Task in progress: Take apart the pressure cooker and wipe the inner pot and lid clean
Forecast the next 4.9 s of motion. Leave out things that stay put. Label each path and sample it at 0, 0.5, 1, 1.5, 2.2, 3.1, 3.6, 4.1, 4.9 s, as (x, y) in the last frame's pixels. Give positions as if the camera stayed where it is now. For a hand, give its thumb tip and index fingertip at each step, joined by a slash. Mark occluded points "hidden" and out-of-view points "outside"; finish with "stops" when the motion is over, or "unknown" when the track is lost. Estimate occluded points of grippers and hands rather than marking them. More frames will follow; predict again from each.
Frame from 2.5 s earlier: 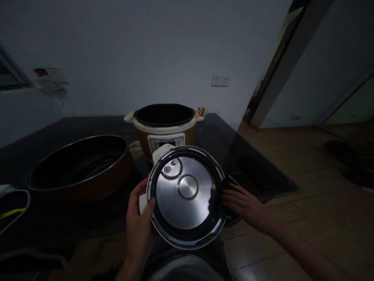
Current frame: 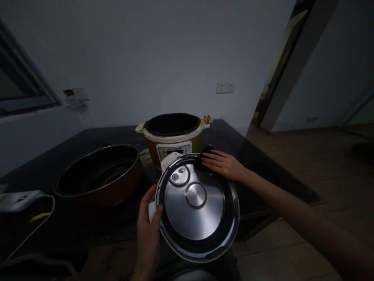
black and white cleaning cloth: (206, 156) (197, 152) (177, 159) (179, 156) (210, 163) (169, 172) (167, 163) (158, 200) (197, 250)
left hand: (161, 200)/(153, 188) (162, 202)/(154, 188) (162, 200)/(155, 188) (162, 201)/(156, 188) (160, 202)/(154, 189) (160, 202)/(155, 189) (158, 201)/(154, 189) (136, 208)/(149, 195) (164, 204)/(153, 187)
right hand: (212, 167)/(202, 166) (202, 165)/(194, 165) (181, 180)/(179, 179) (187, 170)/(183, 169) (222, 167)/(209, 158) (174, 185)/(165, 166) (166, 175)/(152, 165) (162, 214)/(140, 205) outside/(190, 280)

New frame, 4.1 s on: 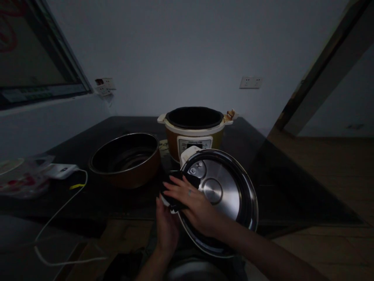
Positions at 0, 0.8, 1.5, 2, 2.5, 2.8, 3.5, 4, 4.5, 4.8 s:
black and white cleaning cloth: (179, 190) (214, 245) (243, 196) (233, 159) (222, 152) (216, 155) (224, 156) (253, 193) (229, 243) (210, 242)
left hand: (158, 194)/(168, 184) (185, 195)/(174, 177) (189, 197)/(177, 178) (188, 195)/(176, 178) (187, 195)/(175, 178) (186, 195)/(175, 178) (187, 195)/(175, 179) stops
right hand: (182, 204)/(163, 192) outside/(207, 272) (262, 205)/(247, 191) (240, 160)/(228, 154) (222, 163)/(211, 161) (228, 157)/(216, 153) (229, 163)/(215, 159) (262, 202)/(244, 195) (230, 263)/(213, 239) (199, 259)/(200, 230)

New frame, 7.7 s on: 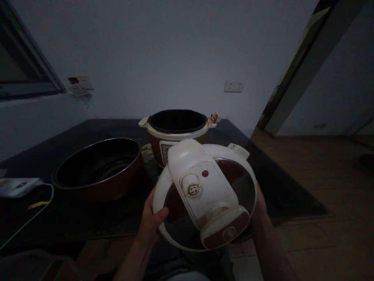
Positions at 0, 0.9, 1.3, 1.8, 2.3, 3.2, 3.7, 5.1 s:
round pressure cooker lid: (206, 196) (195, 184) (193, 182) stops
black and white cleaning cloth: hidden hidden (238, 165) (214, 143) (197, 138) (224, 169) (192, 139) (216, 144)
left hand: (168, 205)/(165, 185) (165, 186)/(163, 172) (165, 184)/(163, 172) (161, 185)/(159, 173) (162, 186)/(159, 175) (161, 186)/(159, 176) (161, 186)/(160, 177) (160, 186)/(159, 181)
right hand: (247, 171)/(232, 173) (231, 158)/(222, 162) (233, 160)/(234, 157) (215, 146)/(212, 135) (194, 147)/(184, 133) (223, 180)/(217, 167) (191, 146)/(180, 135) (213, 148)/(214, 137)

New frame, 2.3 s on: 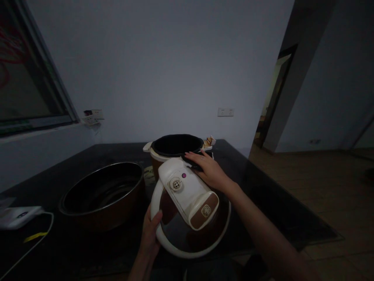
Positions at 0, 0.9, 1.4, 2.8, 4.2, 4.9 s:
black and white cleaning cloth: (195, 161) (220, 190) (190, 162) (212, 165) (222, 180) (221, 242)
left hand: (163, 208)/(160, 198) (163, 209)/(160, 199) (163, 208)/(161, 200) (162, 209)/(160, 204) (162, 211)/(162, 202) (164, 215)/(163, 206)
right hand: (192, 169)/(183, 157) (220, 200)/(213, 187) (190, 168)/(180, 159) (210, 169)/(210, 159) (221, 186)/(220, 171) (211, 254)/(218, 229)

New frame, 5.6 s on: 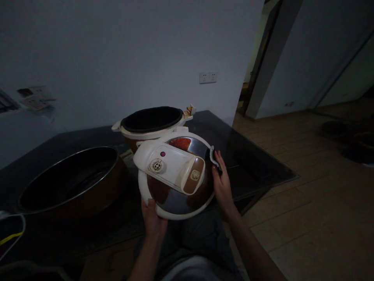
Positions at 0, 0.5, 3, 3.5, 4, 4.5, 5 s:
black and white cleaning cloth: (214, 159) (213, 211) (163, 214) (150, 175) (168, 212) (208, 184) (205, 193)
right hand: (213, 166)/(215, 153) (208, 217)/(217, 200) (177, 219)/(160, 213) (131, 194)/(123, 179) (182, 216)/(166, 208) (210, 191)/(207, 174) (204, 203)/(200, 186)

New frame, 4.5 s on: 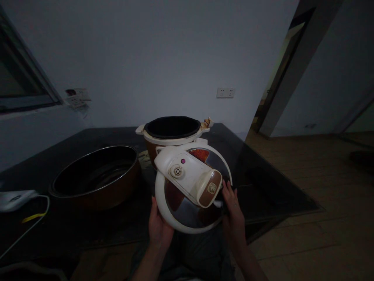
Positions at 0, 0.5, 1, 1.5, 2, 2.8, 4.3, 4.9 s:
black and white cleaning cloth: (222, 200) (218, 209) (218, 162) (172, 149) (155, 166) (165, 180) (178, 160) (196, 188)
left hand: (159, 197)/(164, 188) (156, 199)/(161, 189) (164, 198)/(163, 189) (168, 201)/(164, 187) (165, 198)/(162, 187) stops
right hand: (223, 208)/(222, 188) (216, 219)/(215, 200) (223, 173)/(217, 157) (174, 153)/(163, 144) (157, 175)/(145, 180) (164, 197)/(159, 196) (195, 169)/(168, 167) (200, 200)/(186, 203)

